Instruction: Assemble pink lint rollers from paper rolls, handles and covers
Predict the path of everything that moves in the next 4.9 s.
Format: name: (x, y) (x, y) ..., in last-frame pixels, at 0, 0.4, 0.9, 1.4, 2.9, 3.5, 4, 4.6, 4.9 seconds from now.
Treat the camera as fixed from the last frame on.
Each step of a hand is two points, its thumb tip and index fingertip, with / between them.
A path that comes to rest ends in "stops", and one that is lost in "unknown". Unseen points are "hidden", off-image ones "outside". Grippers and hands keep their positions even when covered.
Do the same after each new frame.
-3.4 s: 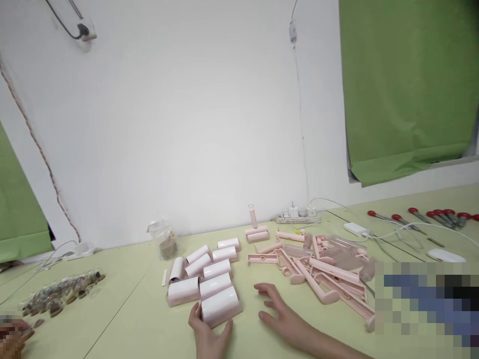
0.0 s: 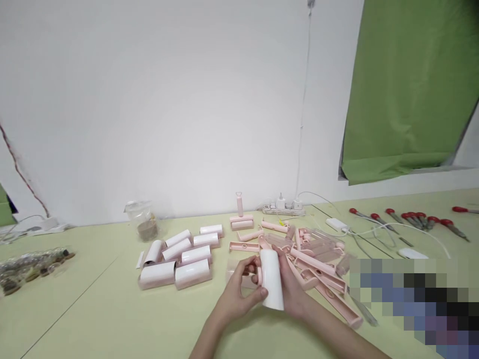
white paper roll: (272, 279) (273, 281) (271, 252) (257, 251) (231, 272) (241, 278) (242, 286) (266, 306) (265, 308)
pink roller frame: (244, 246) (244, 246) (244, 246) (244, 246) (251, 269) (251, 272) (255, 297) (277, 318) (277, 320)
round pink end cap: (259, 275) (259, 271) (253, 265) (238, 253) hidden hidden hidden hidden hidden
left hand: (265, 289)/(258, 260) (262, 280)/(260, 265) (259, 273)/(249, 261) (252, 266)/(244, 245) (233, 254)/(226, 253) (246, 259)/(233, 253) (260, 281)/(247, 261) (273, 334)/(272, 291) (272, 330)/(274, 310)
right hand: (270, 246)/(261, 264) (272, 246)/(262, 263) (290, 233)/(269, 236) (279, 248)/(264, 235) (251, 262)/(253, 257) (254, 265)/(253, 263) (257, 265)/(261, 264) (284, 323)/(281, 308) (282, 326)/(276, 313)

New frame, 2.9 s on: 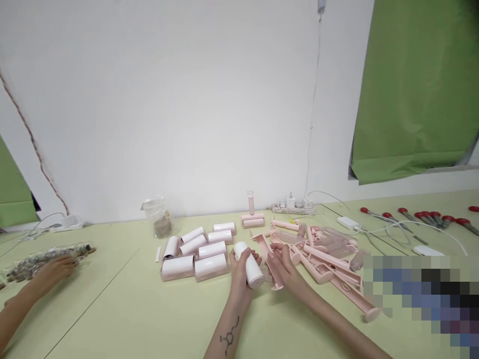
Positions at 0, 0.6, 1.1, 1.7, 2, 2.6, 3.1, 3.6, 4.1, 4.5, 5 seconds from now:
white paper roll: (249, 264) (259, 270) (260, 277) (284, 296) (284, 297) (285, 299) (275, 285) (282, 258) (263, 283) (259, 295) (267, 296)
translucent pink cover: (273, 266) (273, 266) (273, 266) (273, 266) (273, 266) (273, 266) (273, 266) (273, 266) (280, 302) (277, 326) (286, 331)
pink roller frame: (268, 261) (269, 263) (275, 286) (298, 307) (298, 309) (301, 309) (287, 278) (292, 247) (261, 273) (259, 289) (269, 290)
left hand: (250, 248)/(242, 248) (264, 252)/(249, 248) (279, 272)/(264, 254) (293, 321)/(289, 283) (292, 317)/(293, 299) (296, 334)/(293, 297) (284, 299)/(288, 274) (262, 278)/(249, 241) (267, 301)/(239, 259) (266, 306)/(246, 268) (267, 308)/(254, 279)
right hand: (269, 254)/(270, 251) (272, 257)/(270, 257) (274, 258)/(278, 258) (303, 311)/(298, 298) (300, 314)/(294, 303) (306, 316)/(305, 315) (291, 279)/(288, 277) (291, 251)/(285, 241) (263, 276)/(255, 267) (265, 283)/(257, 275) (272, 253)/(273, 252)

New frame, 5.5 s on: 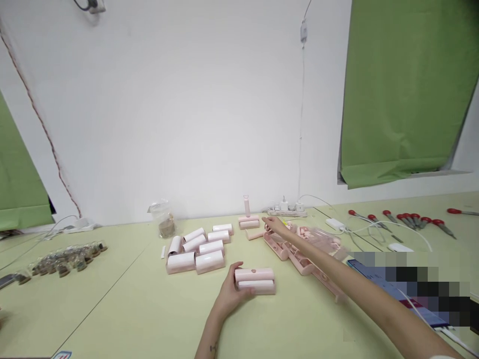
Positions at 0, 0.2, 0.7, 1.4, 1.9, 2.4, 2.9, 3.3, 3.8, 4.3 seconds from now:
translucent pink handle: hidden hidden hidden (259, 241) (262, 247) (261, 255) (253, 253) (248, 255) (257, 257) (256, 258)
left hand: (255, 290)/(243, 264) (254, 288)/(240, 260) (253, 288)/(241, 262) (253, 291)/(242, 265) (252, 290)/(242, 265) (252, 291)/(242, 266) (254, 289)/(235, 256) (253, 289)/(236, 257) (252, 292)/(234, 257) (249, 297)/(238, 258)
right hand: (259, 219)/(260, 221) (269, 225)/(270, 227) (282, 234)/(284, 235) (258, 234)/(257, 233) (264, 238)/(257, 240) (253, 256)/(254, 261) (253, 264)/(256, 265) (253, 268)/(252, 266) (256, 270)/(252, 266) (257, 273)/(252, 270)

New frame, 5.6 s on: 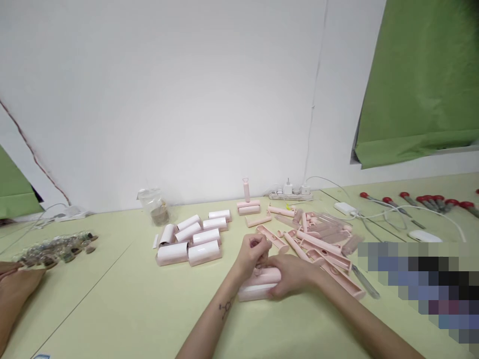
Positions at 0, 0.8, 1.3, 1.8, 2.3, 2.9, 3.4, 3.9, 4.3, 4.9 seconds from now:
white paper roll: (257, 291) (260, 291) (260, 291) (259, 290) (260, 292) (258, 289) (262, 290) (263, 290) (263, 291) (246, 274)
translucent pink cover: (257, 297) (260, 298) (260, 297) (260, 297) (261, 298) (259, 293) (262, 296) (263, 297) (263, 297) (246, 280)
pink roller frame: (261, 277) (258, 279) (259, 279) (259, 279) (259, 281) (259, 279) (262, 279) (262, 280) (261, 280) (248, 264)
translucent pink handle: (261, 254) (254, 259) (255, 261) (255, 259) (256, 260) (256, 261) (254, 261) (254, 259) (254, 259) (245, 248)
pink handle cap with loop: hidden (285, 221) (261, 223) (250, 233) (252, 238) (252, 236) (252, 236) (251, 235) (250, 237) (242, 229)
left hand: (279, 243)/(263, 257) (271, 257)/(260, 258) (266, 260)/(259, 259) (265, 261)/(260, 262) (264, 264)/(264, 257) (267, 265)/(266, 260) (234, 237)/(263, 246) unknown
right hand: (275, 296)/(260, 273) (287, 218)/(280, 208) (264, 223)/(258, 219) (253, 233)/(255, 232) (246, 242)/(257, 245) (239, 236)/(240, 239) (242, 239)/(228, 245) (244, 242)/(234, 253) (243, 239)/(237, 239) (253, 279)/(249, 265)

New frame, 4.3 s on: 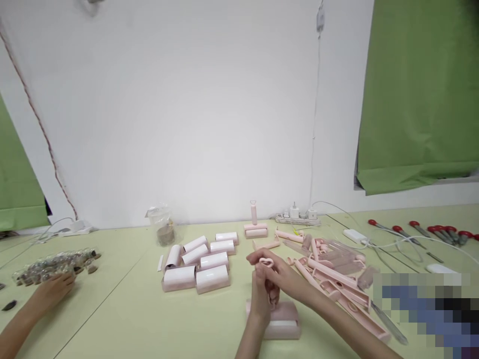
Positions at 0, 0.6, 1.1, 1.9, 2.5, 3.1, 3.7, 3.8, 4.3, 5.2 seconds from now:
white paper roll: (280, 325) (258, 305) (244, 234) (254, 239) (258, 239) stops
translucent pink cover: (280, 333) (257, 312) (243, 238) (254, 243) stops
pink roller frame: (277, 312) (260, 294) (245, 227) (254, 232) stops
translucent pink handle: (269, 286) (258, 274) (251, 216) (255, 218) stops
pink handle cap with loop: (266, 262) (257, 253) (254, 204) stops
white paper roll: (212, 276) (212, 276) (212, 276) (215, 276) (243, 289) (275, 274) (282, 273) (279, 280) (272, 303) (257, 274)
translucent pink cover: (213, 286) (213, 286) (213, 286) (215, 286) (243, 301) (263, 264) (257, 283) stops
round pink end cap: hidden hidden hidden hidden hidden (264, 286) (274, 288) (270, 297) (265, 326) (268, 303)
left hand: (257, 263)/(272, 280) (245, 250)/(259, 261) (195, 276)/(190, 272) (212, 296)/(212, 273) (235, 277)/(229, 268) (264, 242)/(254, 249) (247, 275)/(245, 260) (260, 279)/(258, 261) (249, 264)/(252, 257) (239, 261)/(240, 251)
right hand: (257, 264)/(250, 264) (266, 312)/(260, 295) (246, 235)/(247, 230) (259, 235)/(260, 224) (261, 273)/(253, 268) (279, 258)/(265, 266) (279, 259)/(267, 261) (273, 266)/(263, 268) (264, 284)/(260, 299) (273, 265)/(263, 281)

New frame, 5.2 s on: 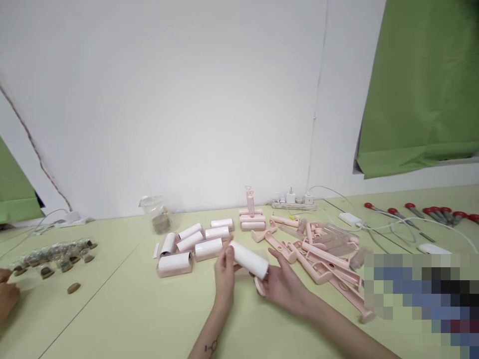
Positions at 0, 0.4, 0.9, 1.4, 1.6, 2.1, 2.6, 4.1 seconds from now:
white paper roll: (249, 259) (247, 255) (255, 261) (260, 262) (254, 258) (250, 261) (250, 258) (249, 267)
pink roller frame: (281, 248) (281, 248) (281, 248) (281, 248) (281, 248) (275, 244) (274, 244) (259, 264)
round pink end cap: (260, 286) (271, 266) (275, 270) (280, 270) (271, 269) (251, 267) (263, 273) hidden
left hand: (231, 247)/(233, 238) (232, 252)/(226, 239) (239, 255)/(233, 241) (235, 253)/(239, 240) (231, 249)/(240, 237) (252, 270)/(252, 253) (266, 276)/(235, 242) (252, 259)/(237, 245)
right hand: (266, 250)/(256, 265) (269, 248)/(263, 247) (277, 251)/(266, 249) (278, 249)/(264, 248) (273, 254)/(266, 243) (277, 247)/(275, 246) (271, 240)/(264, 237) (261, 263)/(257, 252)

